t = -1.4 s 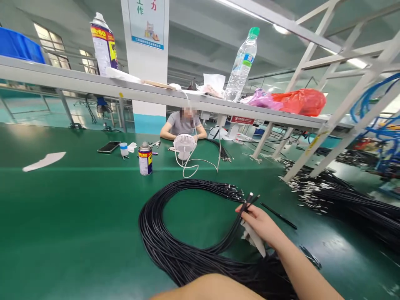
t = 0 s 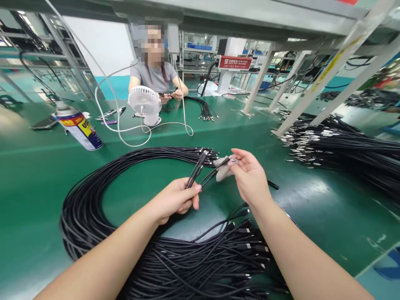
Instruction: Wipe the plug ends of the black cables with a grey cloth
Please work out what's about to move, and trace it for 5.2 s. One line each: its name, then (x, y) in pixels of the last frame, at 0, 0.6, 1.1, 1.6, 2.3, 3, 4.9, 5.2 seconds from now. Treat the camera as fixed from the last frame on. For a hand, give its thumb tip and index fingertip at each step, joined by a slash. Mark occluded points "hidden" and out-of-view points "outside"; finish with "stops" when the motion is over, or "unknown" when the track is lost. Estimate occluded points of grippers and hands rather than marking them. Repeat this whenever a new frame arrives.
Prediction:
grey cloth: (224, 167) (213, 189) (210, 175) (207, 187) (213, 198) (212, 199) stops
small bunch of black cables: (191, 182) (193, 183) (192, 181) (192, 184) (194, 183) (199, 186) (200, 193) (200, 193)
left hand: (205, 186)/(197, 192) (207, 187)/(200, 193) (206, 187)/(197, 191) (208, 186)/(197, 192) (209, 188)/(198, 192) (210, 190)/(203, 201) unknown
right hand: (228, 164)/(232, 151) (213, 172)/(214, 174) (222, 164)/(222, 169) (209, 174)/(212, 168) (206, 183)/(213, 184) (205, 181)/(205, 180) stops

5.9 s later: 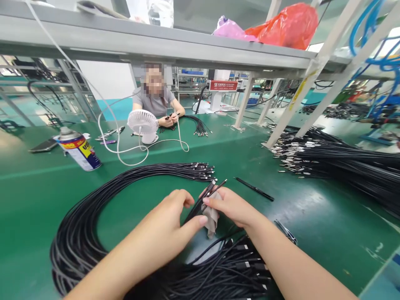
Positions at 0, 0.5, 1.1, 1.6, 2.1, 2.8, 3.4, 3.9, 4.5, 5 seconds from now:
grey cloth: (211, 218) (206, 212) (206, 210) (209, 206) (209, 204) (223, 184) (210, 187) (215, 195) (214, 193) (215, 188)
small bunch of black cables: (196, 208) (195, 196) (192, 197) (192, 196) (192, 192) (192, 193) (193, 199) stops
right hand: (200, 200)/(200, 200) (202, 192)/(204, 198) (202, 194)/(205, 196) (204, 189)/(208, 193) (208, 185)/(214, 194) (227, 170)/(227, 180) (213, 185)/(213, 179) (215, 180)/(218, 185) (214, 183)/(221, 187) (217, 179)/(219, 181)

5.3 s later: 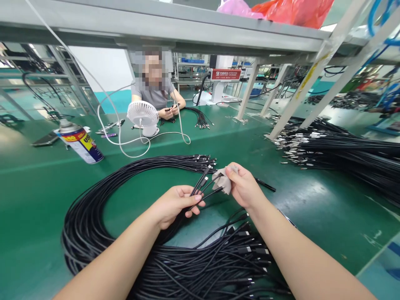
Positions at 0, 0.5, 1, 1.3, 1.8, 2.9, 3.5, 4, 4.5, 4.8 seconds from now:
grey cloth: (223, 181) (226, 180) (228, 177) (222, 168) (213, 190) (231, 166) (226, 182) (233, 176) (224, 194) (224, 196)
right hand: (224, 166)/(229, 175) (228, 167)/(228, 175) (230, 163)/(231, 172) (232, 164)/(230, 168) (204, 190)/(204, 194) (237, 159)/(233, 167) (220, 169)/(222, 175) (235, 160)/(235, 162) (219, 177)/(217, 178) (219, 177)/(215, 178)

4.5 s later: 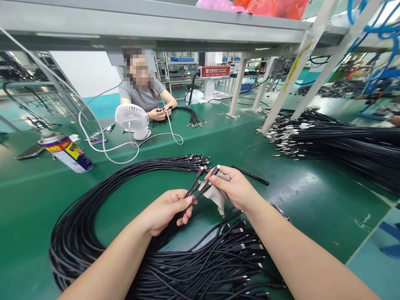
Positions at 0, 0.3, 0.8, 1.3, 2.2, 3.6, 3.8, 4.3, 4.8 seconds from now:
grey cloth: (214, 195) (214, 197) (215, 198) (215, 197) (217, 206) (203, 214) (205, 202) (213, 193) (210, 194)
small bunch of black cables: (195, 191) (195, 193) (196, 197) (197, 197) (195, 206) (176, 186) (170, 181) (179, 184) (175, 185)
left hand: (198, 198)/(195, 206) (201, 201)/(196, 208) (203, 203)/(197, 210) (205, 206)/(199, 211) (207, 221)/(201, 230) (196, 193)/(178, 198) (190, 187)/(175, 194) (197, 195)/(180, 200) (193, 197)/(177, 199)
right hand: (208, 177)/(207, 179) (207, 178)/(206, 179) (206, 179)/(205, 181) (203, 181)/(206, 183) (205, 190)/(207, 199) (187, 198)/(189, 203) (193, 189)/(195, 193) (203, 185)/(201, 182) (233, 172)/(232, 168)

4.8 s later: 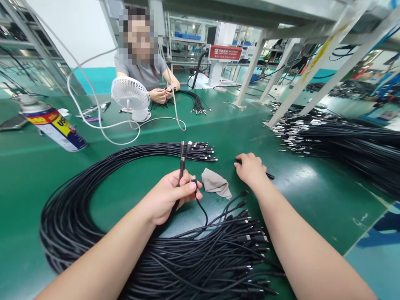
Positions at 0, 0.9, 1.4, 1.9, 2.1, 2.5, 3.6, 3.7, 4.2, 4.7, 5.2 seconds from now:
small bunch of black cables: (182, 171) (183, 171) (188, 176) (190, 178) stops
slim black craft knife: (255, 168) (231, 167) (206, 185) (208, 187) (207, 187) (207, 187) (208, 187) (208, 186) (208, 186) (211, 181) (223, 184)
left hand: (203, 185)/(182, 186) (201, 185)/(184, 188) (206, 194)/(189, 190) (209, 195)/(191, 191) (208, 195)/(191, 191) (210, 195)/(191, 191) (211, 194)/(191, 191) (212, 194)/(191, 191) (211, 194)/(191, 192) (209, 191)/(191, 190) (210, 194)/(191, 191)
right hand: (237, 163)/(235, 158) (226, 165)/(221, 162) (214, 188)/(203, 188) (217, 185)/(208, 186) (217, 186)/(207, 185) (217, 187)/(207, 189) (219, 187)/(206, 188) (220, 187)/(206, 188) (221, 188)/(206, 188) (219, 185)/(211, 183) (209, 185)/(207, 195)

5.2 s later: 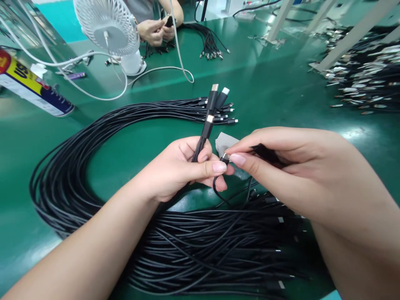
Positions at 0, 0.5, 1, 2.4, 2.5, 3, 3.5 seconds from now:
slim black craft knife: (264, 153) (264, 154) (265, 151) (258, 162) (260, 159) (244, 157) (231, 156)
left hand: (233, 169)/(200, 164) (233, 172)/(201, 166) (236, 171)/(202, 164) (240, 179)/(197, 169) (241, 180)/(198, 167) (241, 168)/(200, 167) (237, 165)/(199, 166)
right hand: (231, 154)/(226, 170) (232, 157)/(228, 172) (238, 152)/(229, 160) (222, 167)/(218, 177) (223, 161)/(223, 173) (242, 134)/(240, 149) (244, 154)/(229, 159)

